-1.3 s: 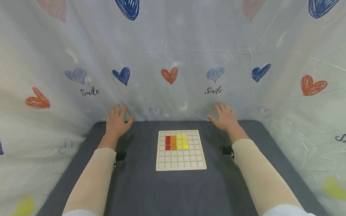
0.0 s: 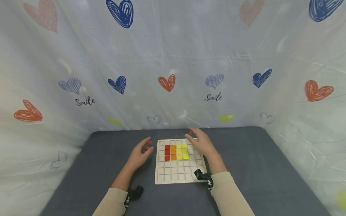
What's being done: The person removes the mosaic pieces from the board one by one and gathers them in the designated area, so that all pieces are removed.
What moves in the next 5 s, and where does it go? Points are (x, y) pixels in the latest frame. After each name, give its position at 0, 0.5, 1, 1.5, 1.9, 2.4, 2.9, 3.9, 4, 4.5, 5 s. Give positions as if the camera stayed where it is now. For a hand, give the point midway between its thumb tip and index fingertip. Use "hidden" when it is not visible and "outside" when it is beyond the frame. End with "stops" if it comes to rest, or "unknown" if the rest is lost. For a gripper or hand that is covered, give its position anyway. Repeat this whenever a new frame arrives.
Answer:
red square mosaic tile: (167, 147) (167, 147) (167, 147) (167, 147) (166, 147) (167, 145) (175, 140) (199, 135) (200, 136) (205, 143) (204, 145)
left hand: (150, 143) (152, 147) (154, 151) (157, 154) stops
right hand: (185, 132) (173, 138) (168, 144) (167, 147) (167, 146) (167, 145) (175, 140) (200, 135) (202, 136) (206, 143) (206, 146)

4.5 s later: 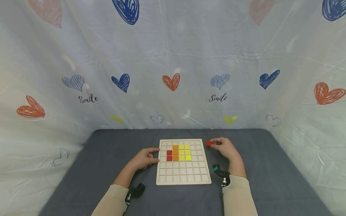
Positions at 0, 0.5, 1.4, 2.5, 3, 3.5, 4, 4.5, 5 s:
orange square mosaic tile: (176, 147) (176, 147) (176, 147) (176, 147) (176, 146) (176, 145) (181, 138) (196, 132) (209, 133)
right hand: (210, 144) (209, 147) (199, 139) (176, 147) (176, 146) (176, 145) (181, 138) (197, 133) (210, 134)

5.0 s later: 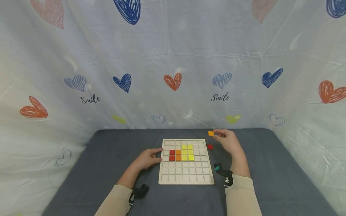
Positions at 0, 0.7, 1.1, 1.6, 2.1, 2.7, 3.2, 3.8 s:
orange square mosaic tile: (211, 133) (218, 144) (217, 147) stops
right hand: (213, 133) (220, 144) (219, 147) (217, 139) (201, 136) (186, 144) stops

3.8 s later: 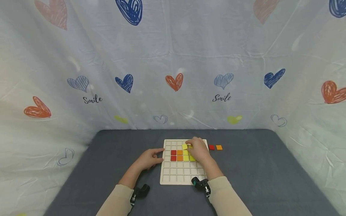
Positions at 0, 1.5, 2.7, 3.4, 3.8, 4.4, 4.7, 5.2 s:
yellow square mosaic tile: (185, 146) (208, 135) (227, 147) stops
right hand: (185, 146) (209, 134) (229, 147) (227, 142) (217, 136) (204, 138) (197, 142) (192, 146)

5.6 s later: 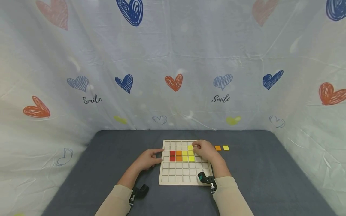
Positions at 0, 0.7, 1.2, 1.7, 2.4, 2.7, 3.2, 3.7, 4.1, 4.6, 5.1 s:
yellow square mosaic tile: (190, 148) (192, 146) (201, 139) (213, 137) (231, 140) (230, 141) (233, 144) (234, 147) stops
right hand: (191, 147) (193, 145) (203, 138) (214, 137) (231, 140) (231, 142) (235, 144) (236, 147) (237, 143) (218, 133) (193, 141)

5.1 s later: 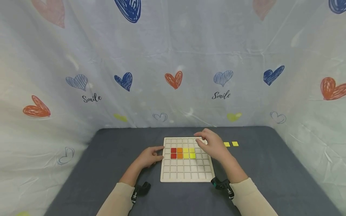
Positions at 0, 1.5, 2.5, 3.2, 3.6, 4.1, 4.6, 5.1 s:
red square mosaic tile: (174, 150) (174, 150) (173, 150) (183, 149) (192, 147) (204, 144) (213, 148) (213, 152)
right hand: (193, 139) (174, 151) (173, 150) (183, 151) (192, 148) (206, 145) (214, 149) (214, 152)

